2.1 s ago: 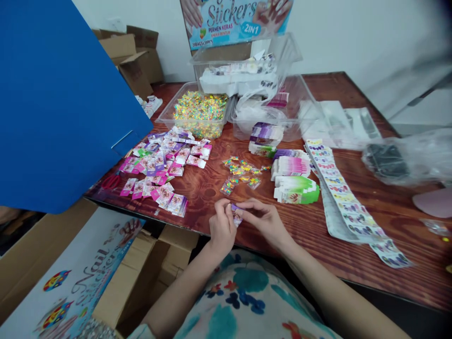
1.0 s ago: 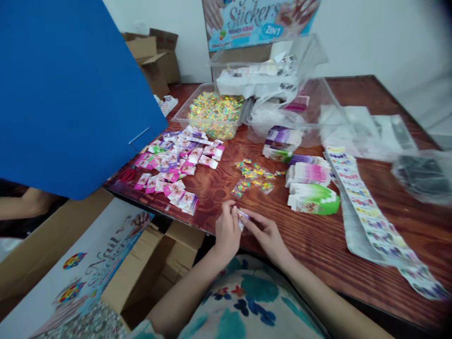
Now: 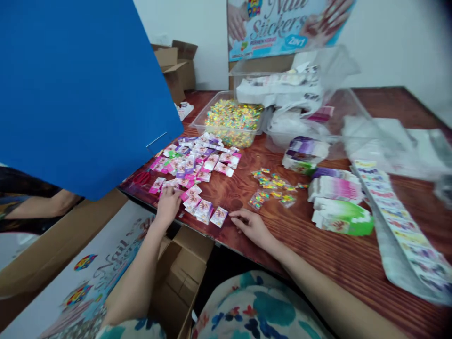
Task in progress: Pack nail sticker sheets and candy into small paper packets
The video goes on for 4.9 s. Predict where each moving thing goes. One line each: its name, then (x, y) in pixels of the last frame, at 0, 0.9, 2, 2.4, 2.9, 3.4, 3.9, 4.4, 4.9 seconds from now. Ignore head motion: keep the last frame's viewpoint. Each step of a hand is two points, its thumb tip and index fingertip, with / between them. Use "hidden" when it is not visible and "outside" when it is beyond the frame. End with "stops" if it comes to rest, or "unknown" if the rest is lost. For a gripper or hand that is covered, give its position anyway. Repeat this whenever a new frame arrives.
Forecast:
pink paper packet: (170, 188) (253, 234) (298, 267) (278, 264) (268, 253) (262, 257) (258, 254) (258, 252) (257, 258)
nail sticker sheet: hidden (420, 232) (339, 254) (310, 246) (294, 244) (290, 249) (286, 244) (290, 238) (287, 231)
left hand: (181, 197)/(184, 193) (251, 222)/(255, 229) (335, 243)/(330, 246) (310, 242)/(304, 242) (295, 234)/(295, 228) (293, 237)/(290, 236) (288, 236)/(287, 235) (282, 229)/(278, 239) (279, 231)/(273, 224)
right hand: (232, 218)/(228, 217) (402, 202)/(390, 194) (363, 224)/(341, 217) (335, 219)/(319, 212) (316, 235)/(295, 229) (307, 238)/(288, 228) (301, 243)/(285, 225) (303, 239)/(286, 226) (296, 237)/(283, 235)

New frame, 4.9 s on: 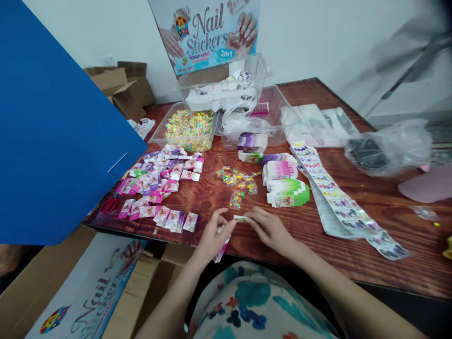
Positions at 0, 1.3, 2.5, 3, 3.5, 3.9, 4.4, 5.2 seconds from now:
pink paper packet: (221, 250) (221, 250) (230, 230) (235, 230) (232, 224) (237, 226) (238, 232) (213, 227)
nail sticker sheet: (241, 218) (228, 220) (245, 213) (238, 220) hidden hidden hidden hidden
small clear candy sachet: (236, 201) (228, 219) (244, 213) (239, 219) hidden hidden hidden hidden
left hand: (233, 220)/(233, 216) (227, 218)/(232, 228) (236, 236)/(222, 217) (238, 233)/(234, 222) (241, 229)/(230, 213) (239, 225)/(234, 223) (230, 224)/(231, 223) (221, 229)/(213, 212)
right hand: (247, 222)/(240, 223) (235, 218)/(231, 220) (247, 212)/(249, 207) (238, 220)/(237, 218) (243, 216)/(241, 201) (237, 221)/(233, 218) (238, 223)/(235, 225) (219, 223)/(214, 215)

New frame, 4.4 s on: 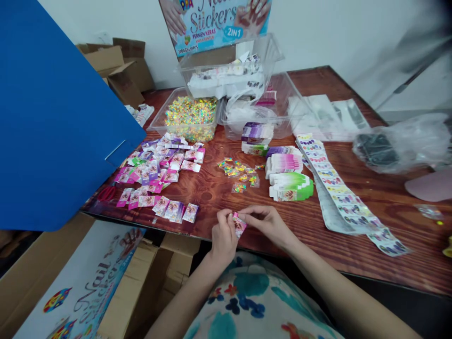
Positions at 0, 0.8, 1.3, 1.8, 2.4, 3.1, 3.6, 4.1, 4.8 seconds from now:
pink paper packet: (239, 224) (214, 218) (190, 210) stops
pink paper packet: hidden hidden hidden (186, 157) (199, 166) (271, 196) (242, 198) (230, 210) (229, 216)
nail sticker sheet: hidden hidden hidden hidden (333, 181) (307, 226) (257, 214) (246, 218) (250, 217)
left hand: (230, 216)/(231, 215) (221, 220)/(214, 204) (201, 210)/(195, 198) (191, 162)/(195, 157) (200, 171)/(201, 164) (296, 205)/(288, 189) (263, 200)/(261, 197) (252, 208)/(251, 205) (248, 214)/(243, 209)
right hand: (240, 215)/(236, 217) (220, 215)/(215, 207) (224, 185)/(222, 186) (246, 196)/(238, 191) (327, 172)/(321, 164) (315, 174)/(307, 176) (267, 201)/(259, 193) (262, 225)/(249, 202) (260, 218)/(247, 208)

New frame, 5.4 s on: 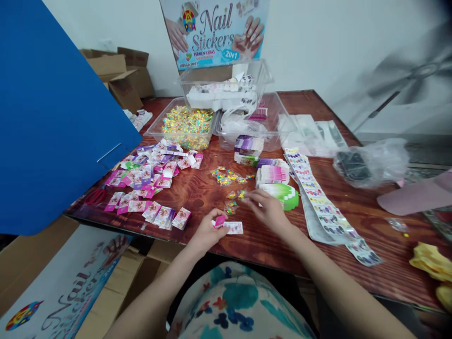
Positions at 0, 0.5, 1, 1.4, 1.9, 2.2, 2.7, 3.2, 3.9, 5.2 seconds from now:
pink paper packet: (220, 221) (214, 222) (214, 224) (219, 223) (215, 221) (222, 225) (224, 229) (226, 229) (224, 224) (225, 225)
nail sticker sheet: (234, 228) (228, 226) (226, 223) (232, 216) (232, 219) (239, 210) (229, 220) (228, 220) hidden hidden
small clear candy sachet: (231, 209) (231, 209) (230, 211) (230, 213) (232, 218) (238, 210) (228, 219) hidden hidden hidden
left hand: (230, 230)/(226, 220) (224, 228)/(218, 220) (227, 221)/(217, 216) (225, 226)/(220, 213) (226, 218)/(220, 210) (225, 231)/(220, 212) (230, 231)/(226, 219) (229, 232)/(224, 222) (227, 228)/(222, 218) (230, 229)/(222, 227)
right hand: (245, 203)/(239, 201) (228, 195)/(230, 194) (225, 218)/(219, 218) (231, 222)/(228, 212) (231, 224)/(228, 215) (236, 211)/(236, 207) (226, 222)/(222, 221) (227, 219)/(224, 219) (228, 224)/(220, 221) (225, 226)/(223, 223)

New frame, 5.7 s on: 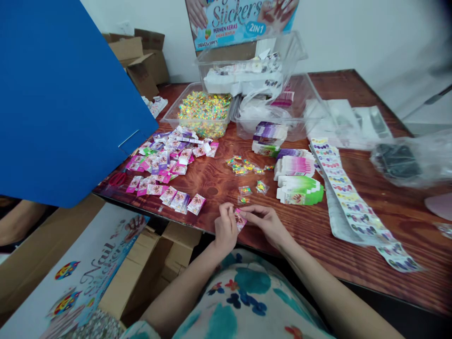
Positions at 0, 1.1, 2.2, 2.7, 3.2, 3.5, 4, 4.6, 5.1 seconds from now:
pink paper packet: (239, 219) (232, 218) (195, 203) stops
nail sticker sheet: hidden hidden hidden hidden hidden hidden (348, 185) (340, 185) (324, 207)
bunch of green and pink paper packets: hidden hidden (154, 160) (175, 173) (179, 172) (173, 175) stops
left hand: (231, 210)/(233, 207) (222, 206)/(226, 203) (164, 150)/(150, 149) (195, 166)/(186, 159) (209, 167)/(203, 159) (221, 172)/(218, 166) (243, 186)/(242, 180) (254, 195)/(256, 191) (332, 204)/(319, 182)
right hand: (241, 213)/(239, 210) (236, 222)/(228, 210) (256, 198)/(251, 195) (304, 204)/(297, 199) (369, 184)/(356, 178) (337, 172)/(331, 160) (339, 169)/(331, 162) (367, 157)/(358, 163) (369, 168)/(351, 171)

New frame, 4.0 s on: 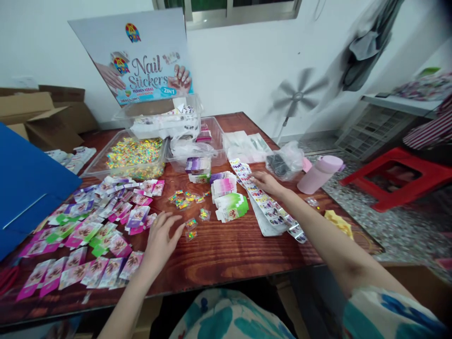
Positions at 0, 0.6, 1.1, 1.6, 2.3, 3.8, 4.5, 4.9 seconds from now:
nail sticker sheet: (258, 192) (252, 195) (229, 226) (204, 236) (189, 245) (184, 265) (181, 261) (185, 258)
left hand: (181, 224)/(181, 217) (189, 231)/(192, 226) (233, 222)/(226, 205) (207, 231)/(211, 227) (192, 235)/(196, 234) (181, 240)/(188, 241) (179, 249)/(180, 243) (185, 259)/(183, 237)
right hand: (249, 182)/(245, 178) (255, 173)/(255, 176) (237, 191)/(235, 193) (212, 226)/(209, 199) (195, 234)/(193, 224) (202, 244)/(187, 242) (194, 266)/(180, 257) (196, 254)/(183, 251)

